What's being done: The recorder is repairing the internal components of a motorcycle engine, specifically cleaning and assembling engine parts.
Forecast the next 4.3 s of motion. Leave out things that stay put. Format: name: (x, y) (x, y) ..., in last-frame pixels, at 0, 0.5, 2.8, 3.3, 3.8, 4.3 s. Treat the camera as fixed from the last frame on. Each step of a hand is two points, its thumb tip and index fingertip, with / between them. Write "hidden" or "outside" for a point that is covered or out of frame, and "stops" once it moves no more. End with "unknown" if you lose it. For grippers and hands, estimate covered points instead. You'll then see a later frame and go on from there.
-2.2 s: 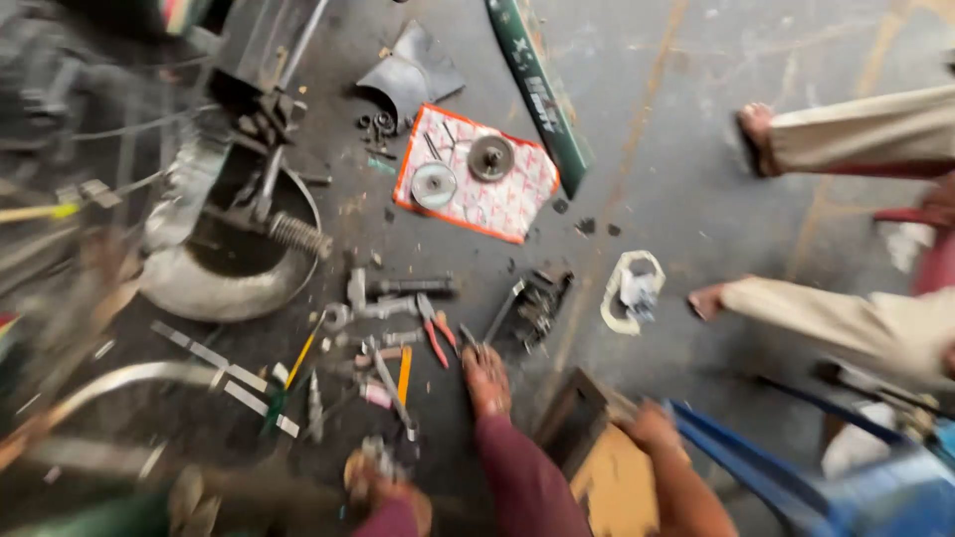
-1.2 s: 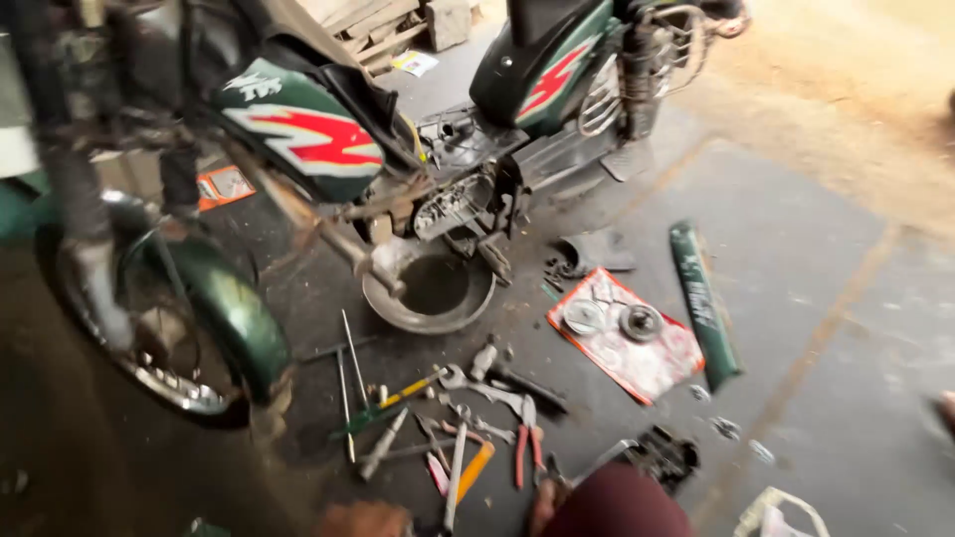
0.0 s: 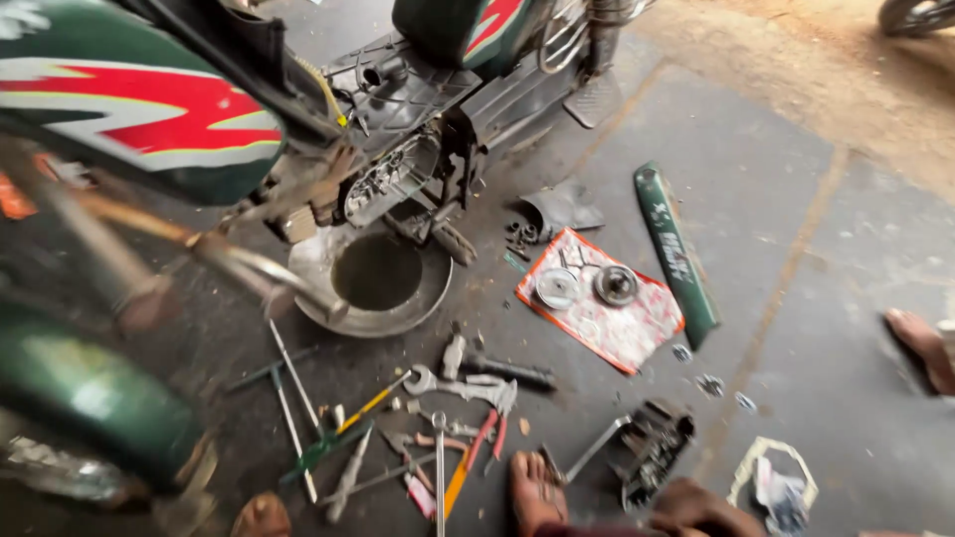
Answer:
dark grey cleaning rag: outside (490, 463) hidden hidden (441, 378) (513, 388)
round black oil seal: hidden hidden hidden (768, 453) (689, 384) (498, 363)
right hand: (660, 523)/(654, 511) (505, 464)/(488, 442) (709, 414)/(714, 409) (775, 461)/(790, 464) (692, 394)/(696, 392) (521, 382)/(520, 364)

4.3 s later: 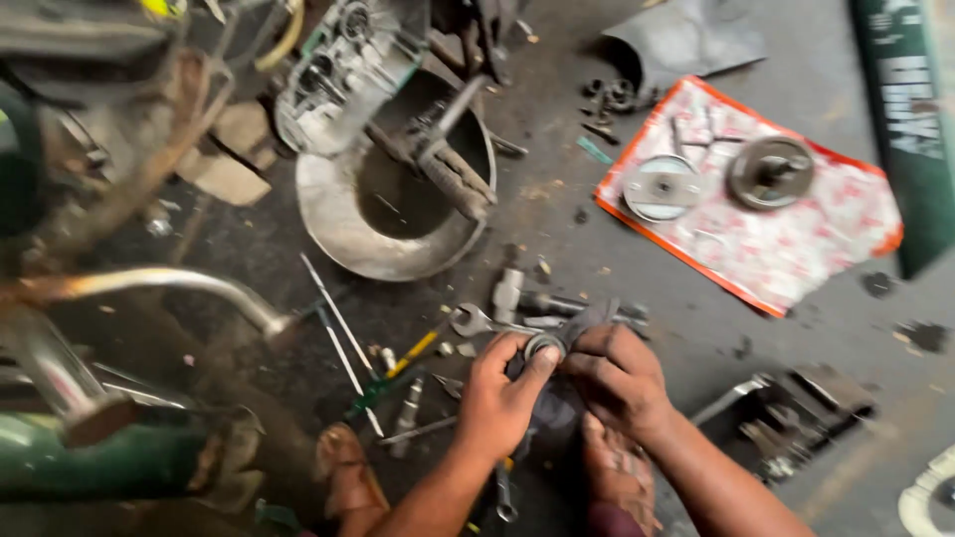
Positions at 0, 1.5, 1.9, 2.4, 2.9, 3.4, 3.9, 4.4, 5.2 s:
dark grey cleaning rag: (567, 373) (394, 273) (380, 260) (381, 240) (372, 235) (398, 240) (396, 244) (404, 243) (407, 243)
round black oil seal: (543, 351) (356, 282) (339, 244) (332, 226) (328, 219) (359, 217) (355, 217) (372, 217) (371, 214)
left hand: (555, 361)/(549, 354) (356, 283)/(385, 266) (338, 242)/(352, 232) (326, 223)/(342, 209) (325, 217)/(342, 203) (351, 213)/(368, 205) (351, 214)/(368, 207) (371, 217)/(382, 211) (372, 213)/(381, 208)
right hand: (575, 380)/(574, 362) (368, 150)/(367, 154) (354, 144)/(349, 88) (375, 113)/(391, 106) (352, 134)/(367, 119) (366, 149)/(378, 114) (353, 127)/(353, 101) (373, 154)/(386, 113) (360, 148)/(380, 111)

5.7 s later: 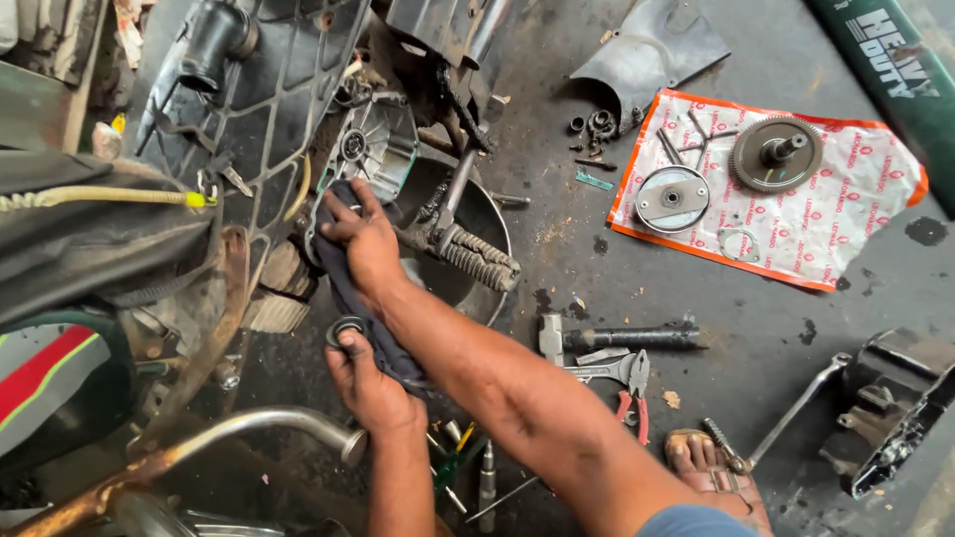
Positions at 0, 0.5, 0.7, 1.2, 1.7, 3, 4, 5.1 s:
dark grey cleaning rag: (358, 298) (394, 355) (392, 359) (381, 327) (389, 351) (379, 369) (518, 534) (518, 534)
round black oil seal: (348, 333) (355, 331) (355, 334) (363, 328) (357, 331) (404, 407) (510, 425) (431, 411)
left hand: (347, 335)/(357, 325) (352, 335)/(361, 325) (352, 335)/(361, 324) (361, 330)/(370, 324) (358, 333)/(367, 325) (399, 406)/(405, 396) (508, 434)/(501, 416) (424, 454)/(393, 403)
right hand: (328, 233)/(343, 178) (339, 247)/(327, 191) (340, 245)/(317, 185) (344, 235)/(339, 176) (328, 239)/(329, 179) (378, 306)/(360, 255) (573, 451)/(557, 394) (443, 441)/(404, 390)

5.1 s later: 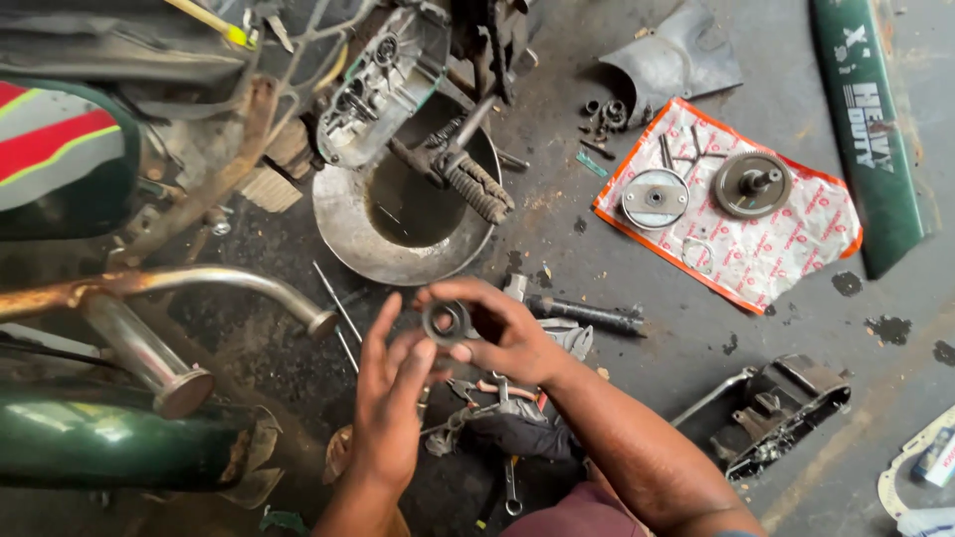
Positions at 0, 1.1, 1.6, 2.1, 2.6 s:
round black oil seal: (445, 321) (439, 361) (424, 355) (430, 351) (410, 280)
left hand: (428, 356)/(403, 307) (417, 381)/(399, 350) (408, 351)/(386, 339) (414, 376)/(397, 339) (369, 382)/(356, 348)
right hand: (451, 349)/(433, 291) (462, 379)/(445, 332) (452, 373)/(421, 325) (452, 367)/(435, 313) (408, 312)/(413, 248)

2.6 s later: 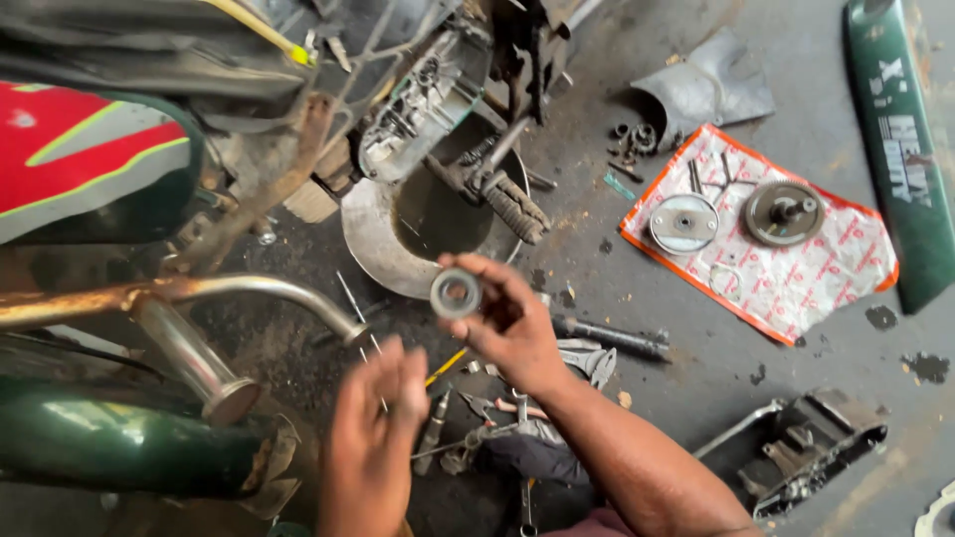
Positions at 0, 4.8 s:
round black oil seal: (455, 292) (398, 155)
right hand: (453, 323)/(459, 261) (382, 154)/(411, 120)

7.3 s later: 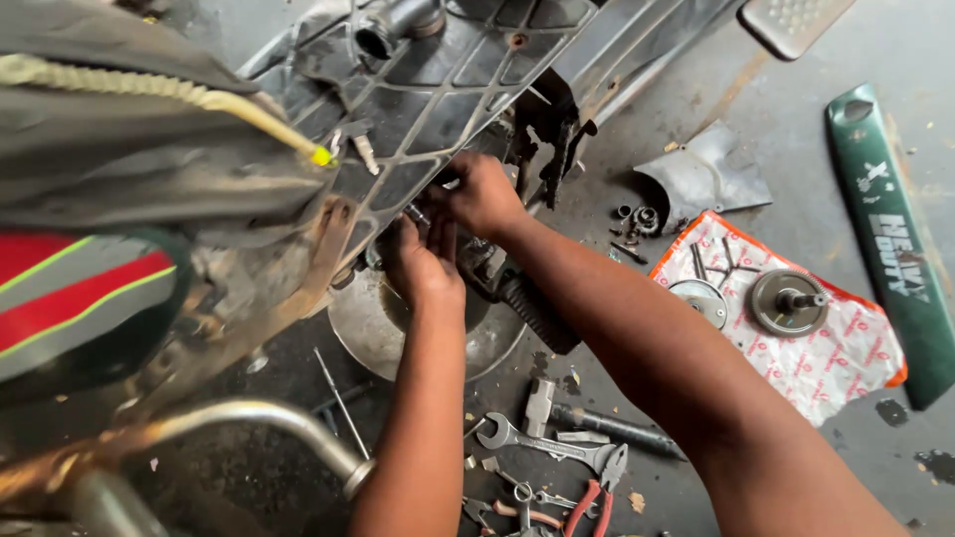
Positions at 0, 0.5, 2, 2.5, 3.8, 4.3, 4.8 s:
left hand: (399, 215)/(412, 205) (389, 200)/(403, 195) (395, 189)/(405, 185) (397, 184)/(408, 182) (400, 174)/(409, 168) (401, 171)/(407, 165) (393, 174)/(401, 168)
right hand: (428, 191)/(426, 173) (429, 185)/(433, 168) (434, 174)/(436, 160) (431, 173)/(436, 161) (430, 168)/(434, 151) stops

